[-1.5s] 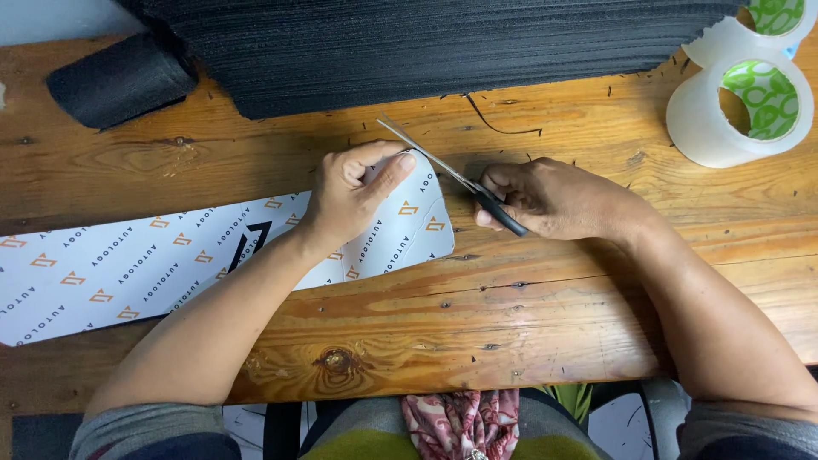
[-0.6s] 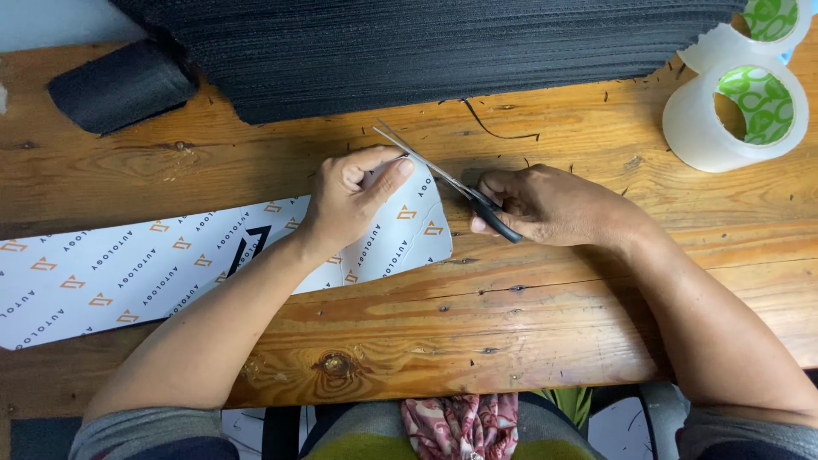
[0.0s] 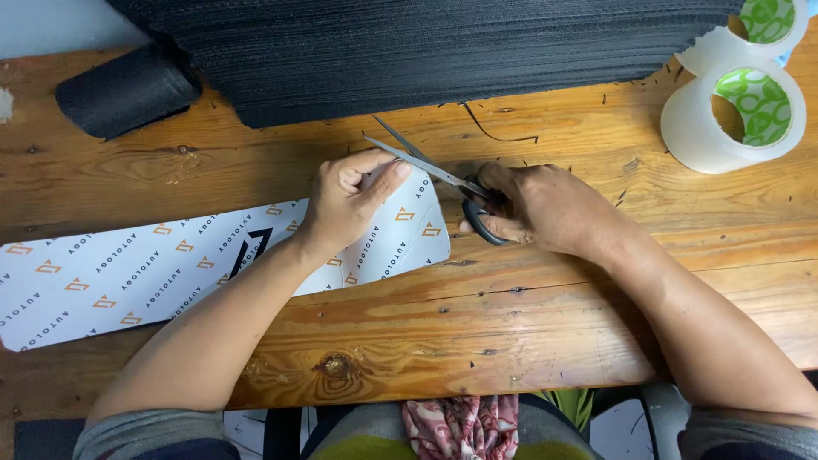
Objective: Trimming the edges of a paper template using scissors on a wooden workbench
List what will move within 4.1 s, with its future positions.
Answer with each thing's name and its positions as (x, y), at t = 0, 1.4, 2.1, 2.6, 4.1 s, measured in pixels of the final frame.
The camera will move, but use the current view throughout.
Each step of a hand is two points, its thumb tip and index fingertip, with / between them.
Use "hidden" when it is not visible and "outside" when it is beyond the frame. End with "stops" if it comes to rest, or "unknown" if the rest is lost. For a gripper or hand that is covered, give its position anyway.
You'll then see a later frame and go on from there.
right hand: (477, 222)/(483, 195) (469, 228)/(490, 216) (466, 227)/(482, 211) (468, 218)/(482, 214) (474, 221)/(488, 220)

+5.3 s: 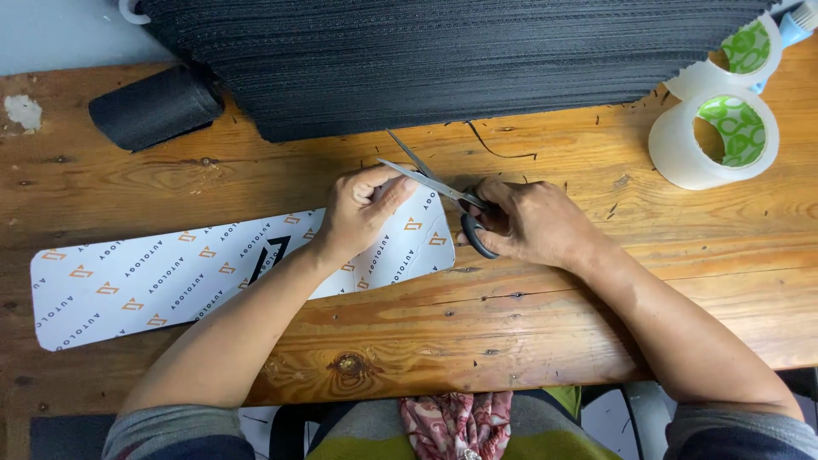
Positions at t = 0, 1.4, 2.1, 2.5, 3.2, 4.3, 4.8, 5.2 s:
left hand: (407, 188)/(415, 189) (412, 181)/(420, 174) (408, 189)/(415, 184) (409, 188)/(415, 188) (410, 184)/(412, 193) (417, 183)/(420, 183) (418, 183)/(421, 174) (417, 185)/(418, 172)

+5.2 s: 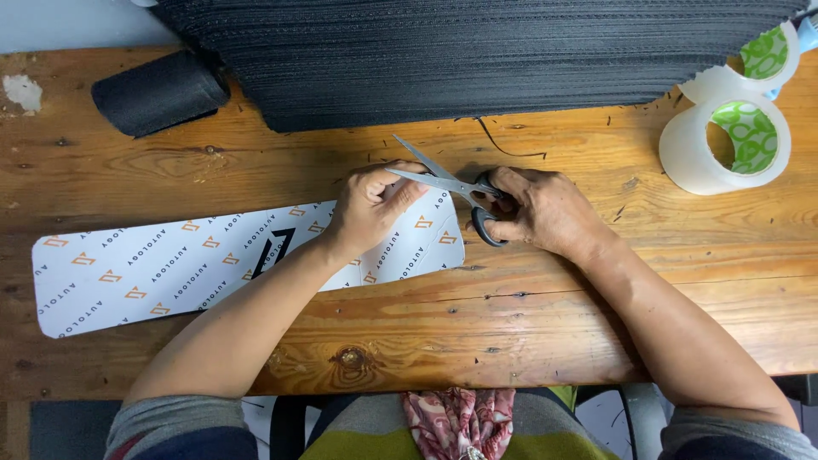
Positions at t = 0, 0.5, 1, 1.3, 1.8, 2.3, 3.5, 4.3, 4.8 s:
black-handled scissors: (461, 188) (464, 185) (463, 189) (464, 186) (465, 188) (465, 184) (480, 200) (465, 200) (463, 202)
left hand: (426, 181)/(428, 168) (415, 188)/(418, 180) (419, 189)/(425, 179) (420, 187)/(425, 185) (428, 183)/(428, 192) (430, 185)/(428, 195) (436, 184)/(438, 190) (428, 184)/(435, 182) (425, 187)/(434, 183)
right hand: (482, 226)/(498, 197) (483, 223)/(501, 198) (478, 229)/(497, 201) (483, 225)/(498, 199) (484, 226)/(497, 198) (487, 223)/(500, 198) (488, 242)/(505, 226) (486, 241)/(502, 219) (481, 247)/(495, 225)

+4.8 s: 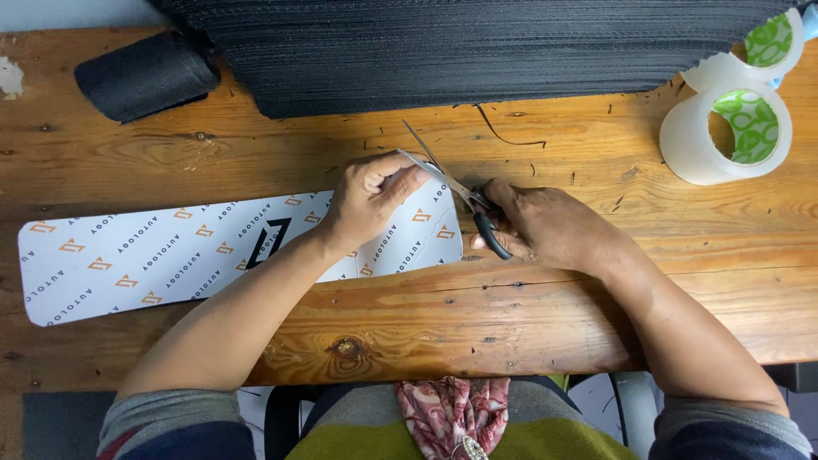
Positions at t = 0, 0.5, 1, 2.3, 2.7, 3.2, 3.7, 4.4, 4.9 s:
black-handled scissors: (461, 190) (462, 190) (463, 186) (472, 195) (480, 187) (467, 187) (462, 184) (459, 179) (457, 178)

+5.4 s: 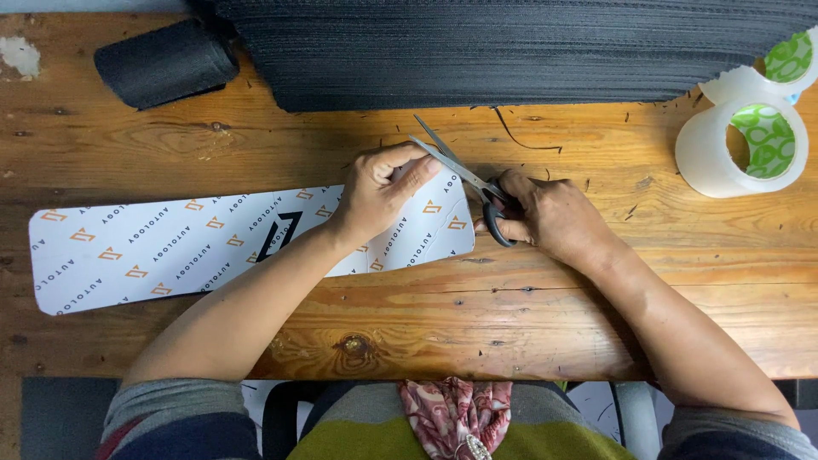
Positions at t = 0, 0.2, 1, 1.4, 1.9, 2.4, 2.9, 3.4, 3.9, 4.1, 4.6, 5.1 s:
black-handled scissors: (473, 179) (473, 181) (492, 170) (483, 189) stops
left hand: (436, 162)/(440, 171) (446, 163)/(451, 169) (445, 170)/(452, 165) (440, 177)/(446, 163) (441, 178)/(451, 165) (441, 176)/(448, 163) (440, 177)/(446, 165) (442, 176)/(450, 166) (445, 175)/(452, 171) (442, 177)/(447, 171) (448, 176)/(452, 176) (448, 181)/(451, 183)
right hand: (483, 224)/(508, 200) (488, 231)/(508, 199) (501, 218)/(516, 196) (499, 233)/(511, 197) (501, 232)/(512, 194) (494, 234)/(511, 201) (493, 234)/(511, 204) (494, 231)/(512, 203) (491, 232)/(509, 203) (492, 233)/(512, 203) (495, 236)/(512, 204) (498, 233)/(517, 203)

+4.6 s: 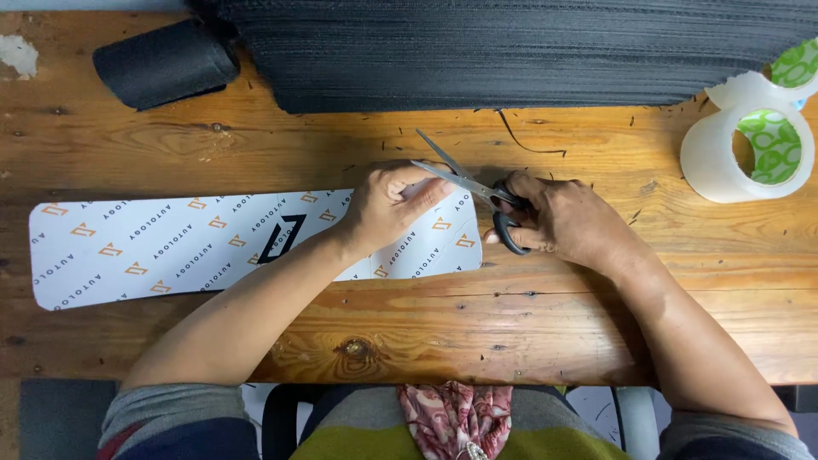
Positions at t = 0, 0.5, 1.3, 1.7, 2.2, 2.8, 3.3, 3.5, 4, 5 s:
black-handled scissors: (481, 189) (481, 189) (517, 154) (529, 150) (526, 159) (524, 168) (524, 176) stops
white printed paper template: (257, 239) (257, 239) (255, 239) (255, 240) (253, 241) (247, 245) (256, 255) (259, 252) (268, 244) (264, 260)
left hand: (452, 180)/(455, 180) (452, 186)/(455, 187) (451, 182)/(455, 181) (446, 176)/(448, 171) (441, 167)/(446, 158) (420, 137)/(430, 142) (429, 151)/(434, 152) (423, 146)/(429, 158) (425, 141)/(432, 142) (431, 150)/(436, 152)
right hand: (498, 240)/(516, 208) (502, 237)/(521, 207) (538, 199)/(536, 193) (549, 188)/(563, 157) (556, 178)/(576, 147) (568, 201)/(561, 181) (457, 254)/(456, 265) (446, 239)/(445, 263) (450, 223)/(470, 257) (454, 220)/(449, 251)

